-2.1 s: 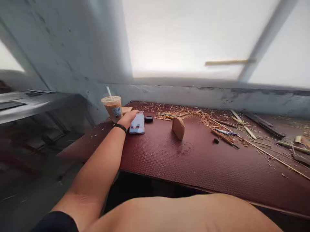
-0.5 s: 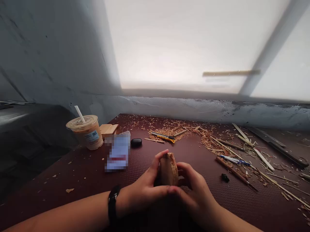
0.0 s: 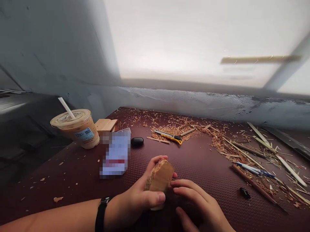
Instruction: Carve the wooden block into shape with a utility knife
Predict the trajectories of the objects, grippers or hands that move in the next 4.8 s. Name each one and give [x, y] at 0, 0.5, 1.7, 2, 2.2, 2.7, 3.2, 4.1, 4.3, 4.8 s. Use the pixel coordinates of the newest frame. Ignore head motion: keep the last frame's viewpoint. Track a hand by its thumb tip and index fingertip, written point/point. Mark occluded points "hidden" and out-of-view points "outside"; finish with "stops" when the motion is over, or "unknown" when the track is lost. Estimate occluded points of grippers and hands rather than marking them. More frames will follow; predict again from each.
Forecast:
wooden block with a rounded edge: [159, 182] [165, 189] [171, 206] [171, 196] [170, 191] [171, 191] [167, 188] [160, 168] [162, 172] [159, 167]
yellow utility knife: [170, 137] [170, 137] [170, 137] [170, 137] [168, 135] [188, 143] [184, 157] [187, 159] [183, 160] [188, 161]
left hand: [163, 197]/[166, 159] [157, 176]/[177, 163] [164, 210]/[177, 173] [164, 211]/[172, 163] [166, 219]/[170, 161] [163, 213]/[171, 165] [152, 175]/[171, 160] [169, 194]/[164, 153] [171, 195]/[165, 153] [168, 186]/[163, 151]
right hand: [181, 207]/[174, 192] [194, 199]/[191, 209] [191, 189]/[190, 190] [174, 145]/[175, 143] [166, 141]/[168, 135] [182, 150]/[185, 149] [188, 162]/[183, 168] [184, 173]/[181, 164] [181, 175]/[177, 168] [184, 170]/[190, 176]

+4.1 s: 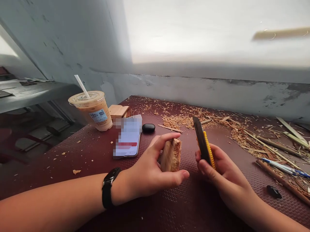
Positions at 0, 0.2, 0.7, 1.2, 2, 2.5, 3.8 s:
wooden block with a rounded edge: [171, 156] [172, 159] [169, 155] [167, 155] [170, 160] [174, 161] [172, 165]
yellow utility knife: [205, 146] [200, 146] [206, 148] [201, 152] [195, 167] [201, 176] [213, 152]
left hand: [186, 178]/[179, 136] [188, 180]/[181, 137] [185, 170]/[178, 135] [175, 162]/[174, 135] [181, 165]/[181, 140] [189, 183]/[192, 155] [188, 188]/[188, 141]
right hand: [203, 159]/[198, 151] [198, 161]/[193, 155] [203, 156]/[208, 164] [205, 166]/[195, 160] [200, 180]/[199, 167] [203, 185]/[205, 183] [212, 155]/[221, 164]

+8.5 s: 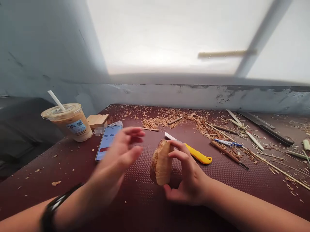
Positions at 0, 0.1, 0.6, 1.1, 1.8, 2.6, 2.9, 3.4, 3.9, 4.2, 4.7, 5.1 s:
wooden block with a rounded edge: [161, 162] [160, 163] [142, 152] [149, 165] [152, 174] [153, 177] [152, 177] [152, 177] [151, 176] [151, 174] [150, 172] [151, 177]
yellow utility knife: [191, 150] [191, 150] [183, 145] [160, 164] [162, 172] [163, 173] [163, 173] [162, 173] [162, 175] [160, 172] [159, 172] [160, 179]
left hand: [145, 147]/[149, 134] [153, 161]/[159, 138] [134, 159]/[152, 135] [144, 171]/[157, 143] [155, 177]/[166, 155] [159, 173]/[166, 158] [159, 172]/[166, 158] [159, 169]/[165, 156] [158, 168]/[162, 155] [157, 165]/[157, 153] [155, 170]/[156, 153] [155, 182]/[157, 158]
right hand: [166, 184]/[167, 156] [164, 183]/[165, 157] [181, 145]/[186, 149] [157, 172]/[160, 170] [158, 179]/[164, 173] [161, 178]/[166, 175] [161, 179]/[166, 175] [162, 178]/[164, 172] [161, 180]/[165, 173] [162, 176]/[164, 174] [159, 175]/[163, 175] [162, 181]/[162, 175]

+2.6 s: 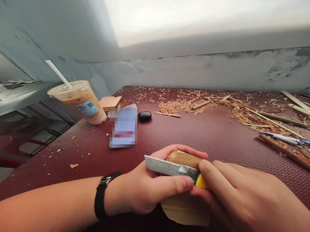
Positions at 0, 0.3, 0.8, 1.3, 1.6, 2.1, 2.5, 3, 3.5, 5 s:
wooden block with a rounded edge: [186, 187] [185, 188] [186, 187] [183, 185] [181, 180] [181, 180] [183, 188] [184, 193] [184, 192] [180, 190]
yellow utility knife: [199, 179] [198, 178] [197, 179] [195, 180] [192, 176] [192, 177] [194, 186] [194, 187] [196, 184] [198, 192]
left hand: [199, 186]/[204, 157] [201, 185]/[204, 158] [200, 180]/[202, 155] [196, 176]/[196, 152] [192, 170]/[187, 148] [193, 180]/[188, 149] [195, 205]/[189, 156] [196, 212]/[199, 158] [199, 201]/[197, 156] [205, 220]/[206, 166]
right hand: [199, 190]/[200, 180] [198, 191]/[201, 180] [202, 190]/[197, 176] [198, 192]/[197, 177] [198, 184]/[197, 178] [196, 185]/[196, 181] [199, 193]/[195, 179] [197, 191]/[195, 184] [206, 189]/[197, 183] [214, 188]/[204, 184]

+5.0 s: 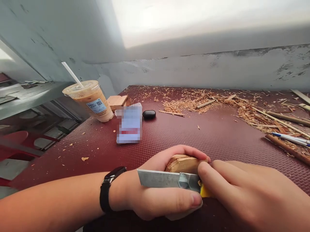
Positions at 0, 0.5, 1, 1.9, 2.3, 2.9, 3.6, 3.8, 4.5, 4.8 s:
wooden block with a rounded edge: [183, 180] [183, 183] [184, 181] [186, 187] [180, 182] [179, 189] [182, 187] [181, 189] [182, 186] [178, 181]
yellow utility knife: [201, 186] [201, 187] [200, 187] [199, 186] [208, 183] [204, 180] [202, 175] [200, 174] [205, 179] [205, 181]
left hand: [207, 206]/[209, 160] [211, 212]/[198, 156] [209, 212]/[201, 158] [208, 206]/[195, 157] [213, 210]/[210, 170] [199, 203]/[209, 162] [203, 181]/[206, 161] [194, 177]/[201, 161] [218, 196]/[204, 165] [215, 187]/[198, 156]
right hand: [216, 182]/[207, 178] [223, 182]/[202, 179] unknown

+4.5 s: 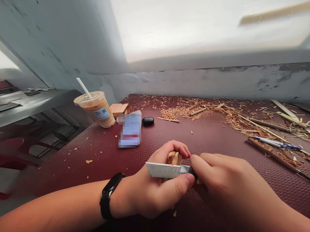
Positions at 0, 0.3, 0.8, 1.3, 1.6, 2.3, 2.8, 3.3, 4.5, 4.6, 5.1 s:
wooden block with a rounded edge: [173, 175] [171, 172] [176, 175] [177, 146] [177, 147] [176, 155] [178, 153] [173, 148] [175, 156] [175, 158] [180, 151]
yellow utility knife: [194, 174] [194, 175] [192, 168] [192, 153] [192, 154] [196, 163] [197, 161] [193, 157] [196, 150] [197, 149] [196, 162]
left hand: [197, 179]/[190, 160] [196, 174]/[187, 154] [201, 182]/[192, 150] [204, 164]/[189, 142] [202, 163]/[189, 145] [199, 181]/[190, 152] [193, 175]/[188, 150] [190, 161]/[180, 148] [181, 143]/[191, 141] [178, 140]/[189, 140] [186, 165]/[194, 140]
right hand: [201, 173]/[197, 177] [207, 180]/[200, 190] [193, 172]/[193, 173] [190, 155]/[198, 158] [189, 155]/[197, 158] [197, 162]/[196, 165] [195, 159]/[198, 159] [197, 157]/[201, 164] [191, 153]/[200, 155] [187, 154]/[199, 155] [197, 159]/[201, 166]

